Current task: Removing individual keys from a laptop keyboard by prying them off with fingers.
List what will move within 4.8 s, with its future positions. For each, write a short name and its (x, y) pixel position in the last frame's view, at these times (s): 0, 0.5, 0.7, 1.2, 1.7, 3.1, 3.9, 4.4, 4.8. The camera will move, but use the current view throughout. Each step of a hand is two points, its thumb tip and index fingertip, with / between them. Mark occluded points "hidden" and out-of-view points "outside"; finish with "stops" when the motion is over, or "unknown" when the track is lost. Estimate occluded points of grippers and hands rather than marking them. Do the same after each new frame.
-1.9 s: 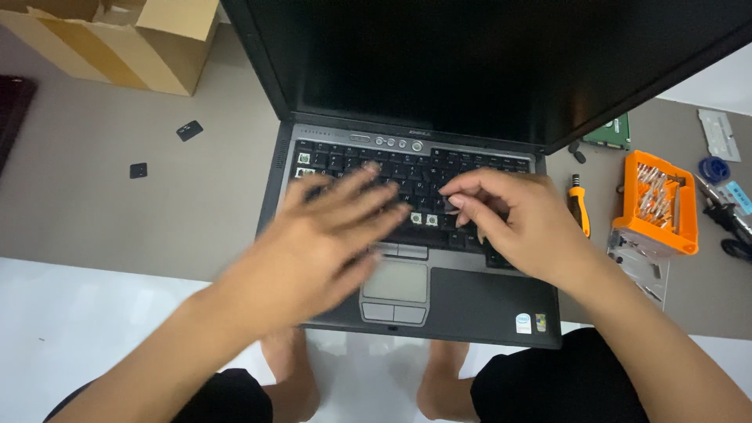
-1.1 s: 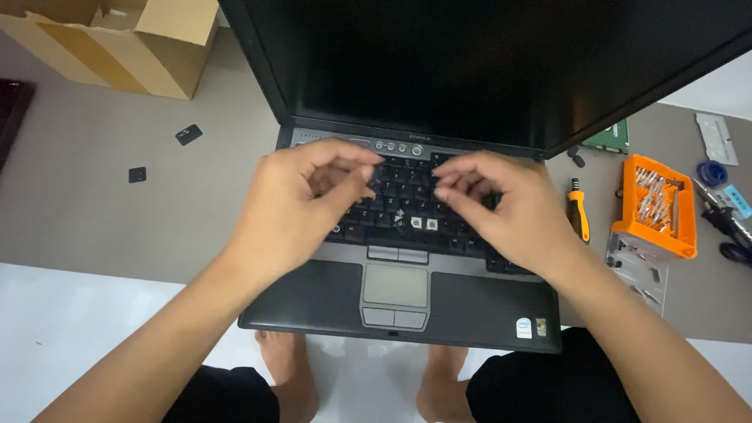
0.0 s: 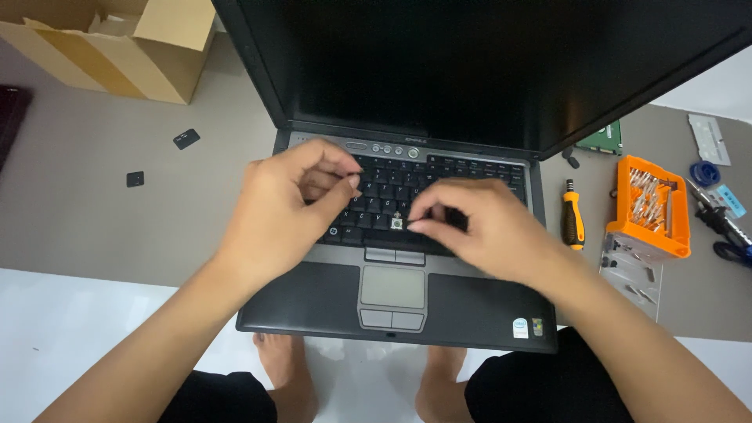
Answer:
small black keycap: (407, 228) (392, 229) (395, 231) (407, 236) (397, 224) (382, 225) (374, 226) (374, 226) (384, 226)
left hand: (349, 189)/(354, 178) (376, 230)/(382, 230) (388, 229)/(383, 238) (393, 241)/(384, 250) (371, 237)/(379, 229) (357, 240)/(366, 225) (334, 224)/(349, 207) (308, 197)/(323, 176) (311, 196)/(325, 176)
right hand: (417, 230)/(417, 223) (460, 207)/(455, 195) (446, 220)/(442, 205) (418, 251)/(415, 230) (412, 231)/(406, 223) (422, 240)/(396, 228) (384, 263)/(391, 227) (388, 240)/(396, 240) (413, 234)/(394, 228)

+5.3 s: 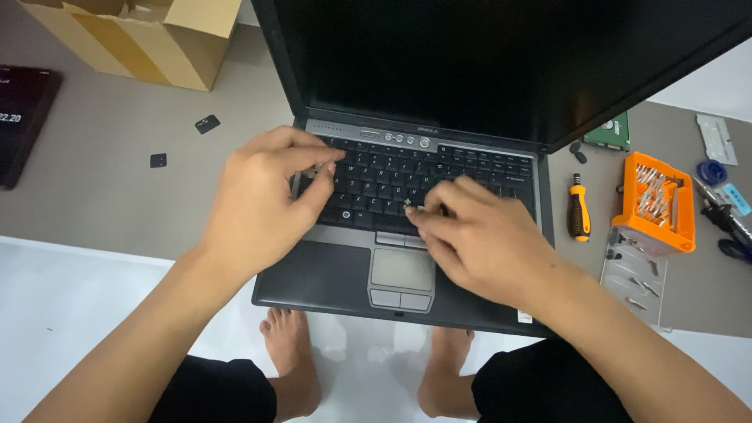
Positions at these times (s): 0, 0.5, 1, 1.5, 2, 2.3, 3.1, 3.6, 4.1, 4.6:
left hand: (323, 173)/(337, 159) (316, 175)/(332, 158) (390, 242)/(395, 201) (385, 248)/(390, 207) (392, 244)/(399, 200) (398, 271)/(404, 219) (356, 267)/(364, 222) (304, 236)/(313, 207) (307, 239)/(312, 206) (317, 243)/(323, 207)
right hand: (431, 231)/(416, 218) (470, 197)/(456, 189) (464, 202)/(451, 191) (454, 226)/(424, 214) (460, 214)/(430, 201) (466, 214)/(441, 200) (453, 226)/(419, 216) (450, 230)/(414, 223) (439, 247)/(411, 212) (439, 245)/(410, 214)

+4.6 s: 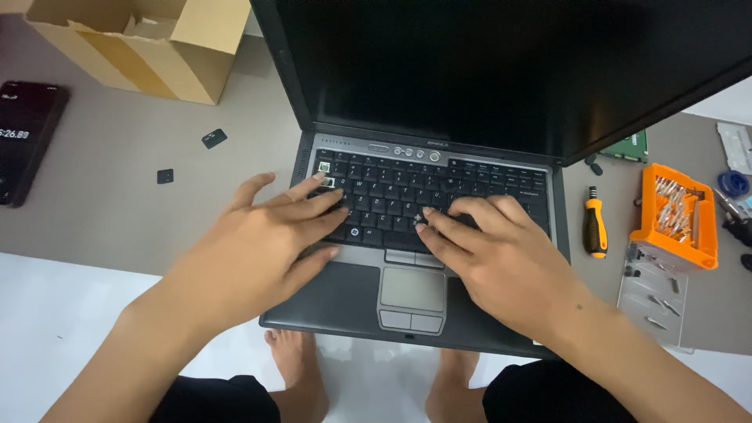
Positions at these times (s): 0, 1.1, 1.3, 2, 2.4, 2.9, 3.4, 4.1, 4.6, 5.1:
small black keycap: hidden (456, 196) (456, 196) (447, 196) (435, 215) (438, 227) (441, 225) (439, 224) stops
left hand: (329, 254)/(335, 218) (401, 243)/(419, 192) (408, 241)/(421, 189) (397, 234)/(405, 180) (405, 236)/(421, 188) (423, 277)/(434, 226) (435, 274)/(431, 219) (433, 272)/(429, 221) (435, 262)/(429, 216) (431, 263)/(426, 244)
right hand: (453, 257)/(424, 226) (506, 235)/(488, 218) (496, 232)/(479, 216) (453, 214)/(445, 195) (462, 220)/(442, 215) (489, 215)/(474, 202) (491, 212)/(478, 197) (492, 218)/(482, 204) (493, 215)/(481, 203) (485, 229)/(480, 214)

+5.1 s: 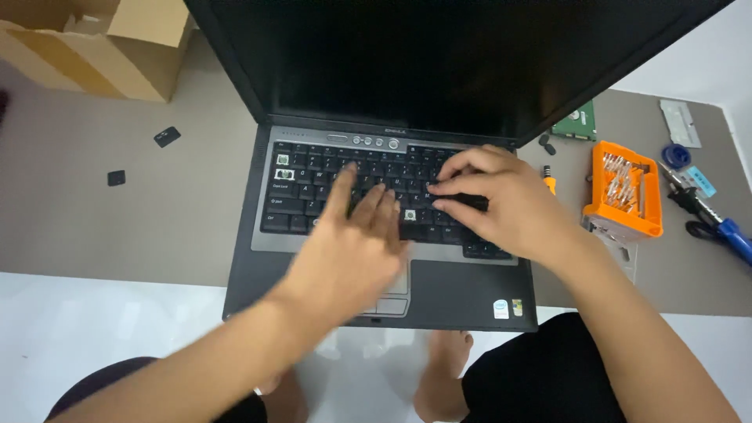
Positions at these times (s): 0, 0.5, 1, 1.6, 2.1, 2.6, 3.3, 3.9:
small black keycap: (429, 196) (415, 207) (413, 216) stops
left hand: (392, 247)/(387, 229) (370, 235)/(388, 203) (371, 236)/(386, 207) (373, 239)/(385, 205) (375, 236)/(384, 202) (375, 235)/(381, 200) (377, 238)/(387, 204) (376, 240)/(387, 207)
right hand: (443, 210)/(437, 196) (428, 217)/(422, 205) (429, 226)/(418, 215) (427, 231)/(413, 221) (418, 240)/(418, 222) (424, 233)/(413, 226) (441, 232)/(418, 221) (429, 229)/(408, 214)

